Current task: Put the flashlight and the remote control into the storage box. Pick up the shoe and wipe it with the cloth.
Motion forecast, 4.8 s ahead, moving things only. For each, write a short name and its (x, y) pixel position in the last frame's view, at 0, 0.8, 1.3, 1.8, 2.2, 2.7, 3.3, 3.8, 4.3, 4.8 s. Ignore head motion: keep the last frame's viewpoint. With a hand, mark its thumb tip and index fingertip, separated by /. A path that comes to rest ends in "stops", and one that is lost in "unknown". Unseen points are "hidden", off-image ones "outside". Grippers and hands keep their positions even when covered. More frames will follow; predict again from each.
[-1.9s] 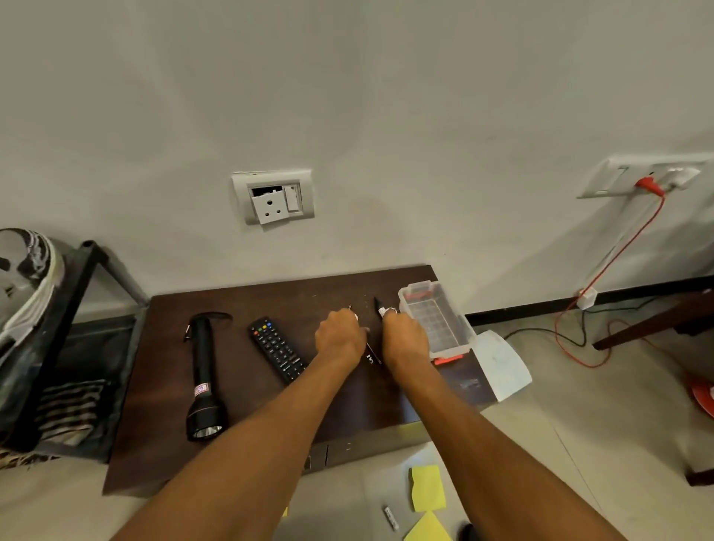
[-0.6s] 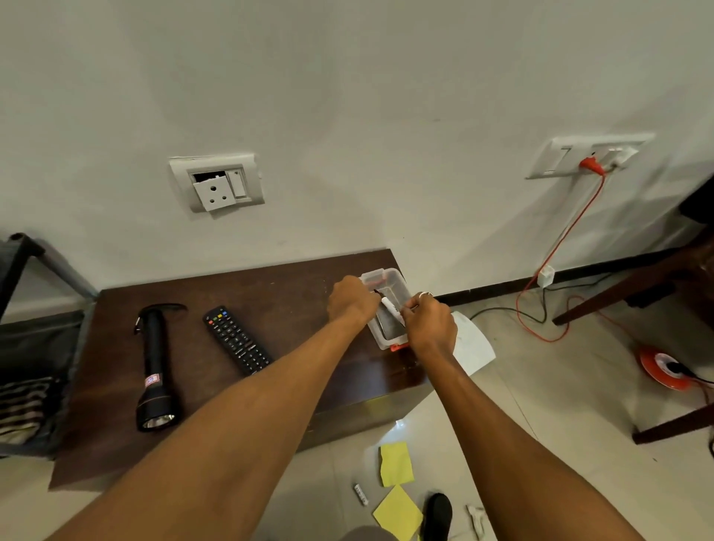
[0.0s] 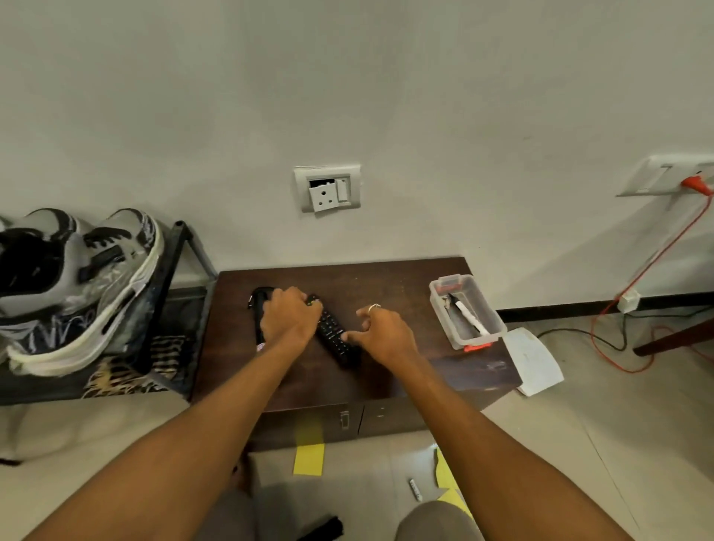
black flashlight: (261, 329) (333, 301) (453, 280) (455, 301) (456, 301) (451, 302) stops
black remote control: (332, 334) (377, 273) (499, 270) (476, 289) (472, 292) stops
checkered beige and black cloth: (139, 368) (139, 368) (139, 368) (139, 368) (139, 368) (139, 368) (139, 368) (139, 368) (134, 373) (120, 372)
left hand: (317, 301)/(307, 300) (340, 286)/(330, 294) (459, 273)/(454, 274) (460, 287)/(449, 299) (470, 295)/(446, 290) (447, 304)/(435, 303) (255, 353)/(245, 357) outside outside (20, 297)/(17, 286)
right hand: (342, 335)/(359, 313) (372, 301)/(386, 294) (482, 292)/(505, 283) (472, 306)/(488, 304) (479, 304)/(488, 304) (483, 313)/(493, 304) (339, 348)/(344, 334) (107, 436)/(118, 423) (122, 374)/(127, 351) (105, 399)/(116, 372)

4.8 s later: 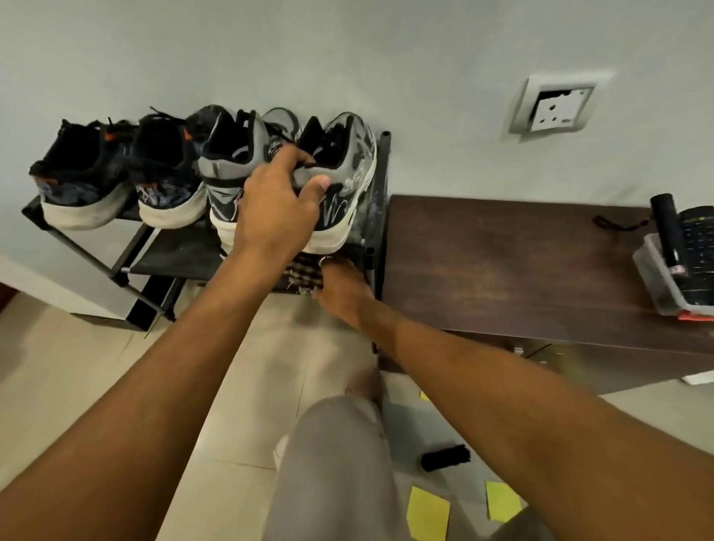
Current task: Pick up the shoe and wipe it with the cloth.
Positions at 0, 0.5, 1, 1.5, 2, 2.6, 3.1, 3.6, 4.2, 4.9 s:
gray, black and white sneaker: (335, 182) (363, 181) (497, 272) (494, 291) (473, 290) (475, 289) (472, 288) (469, 291) (471, 290) (475, 287)
checkered beige and black cloth: (306, 273) (395, 301) (552, 295) (497, 272) (494, 273) (486, 277) (480, 291) (480, 271) (481, 261) (508, 272)
left hand: (323, 172)/(313, 164) (360, 160)/(346, 155) (492, 280)/(485, 281) (525, 300)/(492, 261) (493, 262)/(485, 259) (487, 263)/(480, 271) (483, 259)/(476, 262) (479, 262)/(478, 262) (480, 264)/(480, 262) (488, 262)/(483, 264)
right hand: (319, 290)/(322, 269) (421, 312)/(435, 293) (592, 318)/(606, 312) (523, 311)/(527, 272) (502, 288)/(508, 275) (504, 304)/(503, 289) (496, 316)/(497, 301) (500, 299)/(501, 283) (503, 283)/(505, 270) (531, 261)/(524, 258)

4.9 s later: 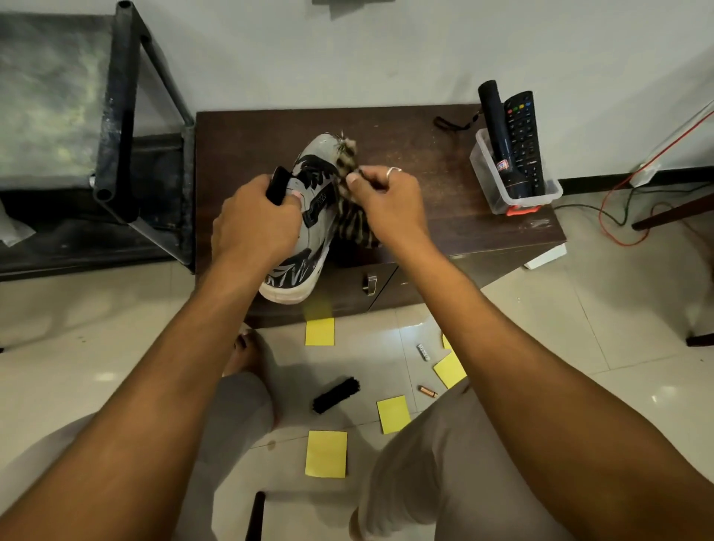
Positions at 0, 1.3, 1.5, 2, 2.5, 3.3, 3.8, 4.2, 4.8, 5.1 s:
checkered beige and black cloth: (350, 195) (329, 196) (313, 207) (309, 203) (310, 204) (325, 181) (322, 208) (318, 177) stops
left hand: (295, 185)/(295, 189) (293, 181)/(306, 167) (284, 184)/(298, 164) stops
right hand: (354, 177)/(350, 175) (328, 200)/(321, 207) (314, 214)/(308, 219) (307, 212)/(304, 212) (312, 216)/(307, 220) (330, 193)/(326, 189) (317, 213)/(319, 226) (328, 189)/(329, 199) (322, 201)/(316, 198) (331, 196)/(326, 204)

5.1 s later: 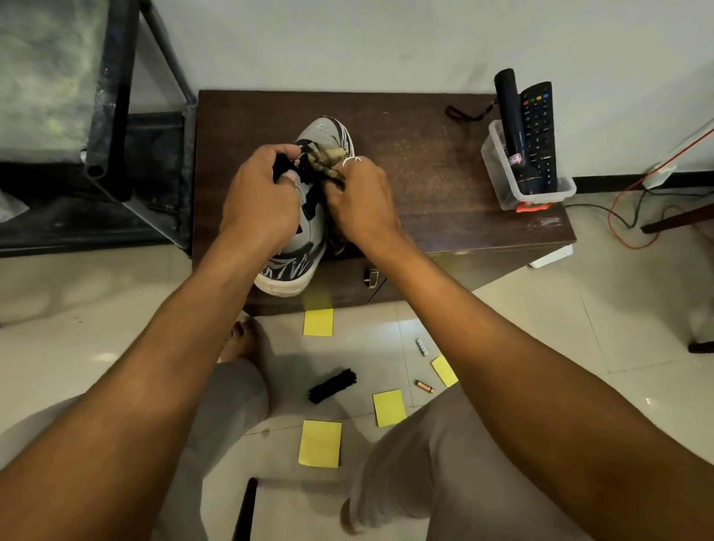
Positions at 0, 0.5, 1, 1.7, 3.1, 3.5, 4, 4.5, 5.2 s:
checkered beige and black cloth: (324, 165) (359, 183) (339, 198) (354, 211) (326, 214) (320, 236) (320, 227) (318, 227) (342, 216)
left hand: (287, 167)/(299, 145) (286, 167)/(297, 146) (314, 194)/(299, 160) (310, 188)/(298, 161) (299, 158)/(296, 159) (291, 156)/(292, 157) (286, 155)/(289, 153) (284, 156)/(289, 151) (296, 161)/(297, 157)
right hand: (334, 184)/(329, 192) (361, 170)/(357, 176) (346, 209)/(339, 212) (360, 199)/(354, 208) (329, 224)/(317, 225) (328, 254)/(329, 267) (325, 247)/(321, 256) (324, 244)/(322, 255) (350, 197)/(352, 210)

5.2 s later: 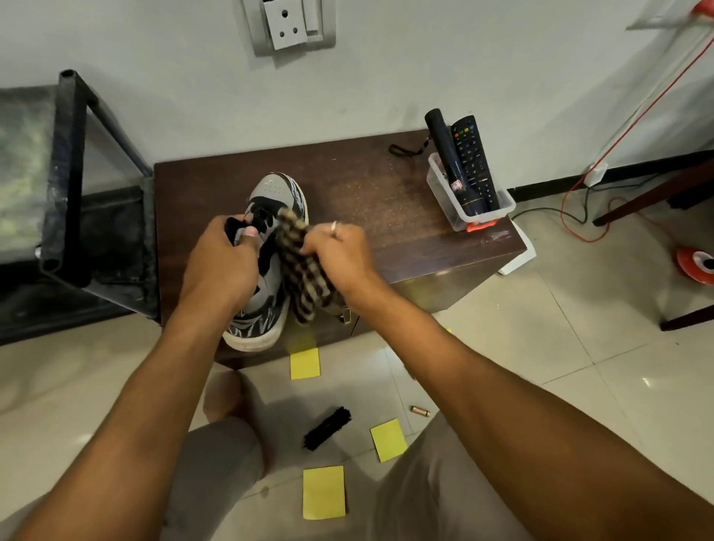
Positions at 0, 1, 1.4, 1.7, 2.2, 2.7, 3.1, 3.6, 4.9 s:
gray, black and white sneaker: (266, 262) (266, 265) (265, 278) (266, 284) stops
checkered beige and black cloth: (301, 265) (279, 228) (322, 213) (298, 234) (311, 231) (299, 241) (306, 227) (299, 223) (300, 222)
left hand: (250, 222)/(252, 217) (256, 234)/(251, 201) (254, 257)/(270, 225) (286, 258)/(266, 229) (283, 262)/(264, 226) (283, 266)/(267, 228) (285, 271)/(269, 229) stops
right hand: (307, 245)/(309, 259) (290, 246)/(285, 247) (322, 218)/(322, 223) (301, 246)/(303, 251) (317, 244)/(317, 243) (310, 251)/(308, 247) (316, 237)/(317, 236) (306, 236)/(304, 235) (306, 228)/(305, 223)

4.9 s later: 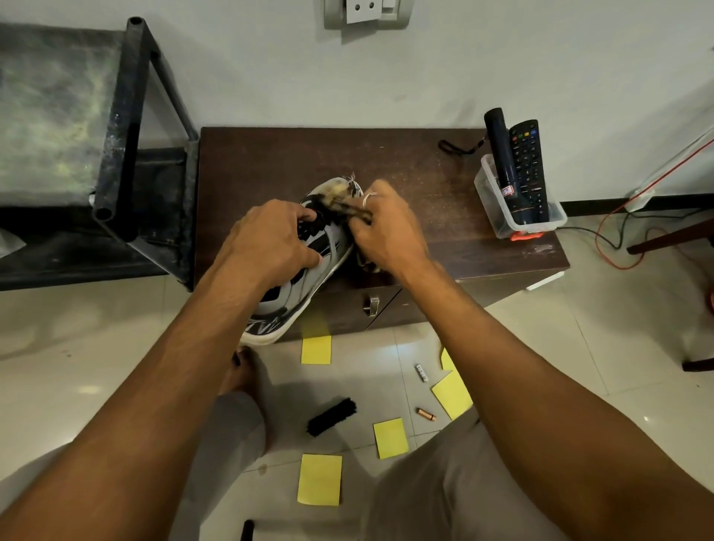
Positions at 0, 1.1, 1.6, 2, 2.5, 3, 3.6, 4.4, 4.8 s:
gray, black and white sneaker: (303, 268) (304, 265) (312, 262) (313, 257) (318, 257) (326, 248) (320, 257) stops
checkered beige and black cloth: (345, 205) (357, 216) (352, 214) (329, 186) (315, 176) (328, 177) (343, 204) (334, 175) (346, 200)
left hand: (325, 255)/(315, 205) (325, 255)/(314, 206) (319, 253)/(315, 204) (316, 252)/(317, 205) (314, 250)/(317, 206) (309, 250)/(314, 222) (313, 247)/(316, 216) stops
right hand: (351, 212)/(349, 207) (360, 220)/(360, 225) (357, 218)/(358, 227) (338, 200)/(340, 198) (330, 187)/(335, 185) (357, 178)/(340, 174) (362, 206)/(366, 198) (354, 180)/(356, 174) (358, 210)/(366, 212)

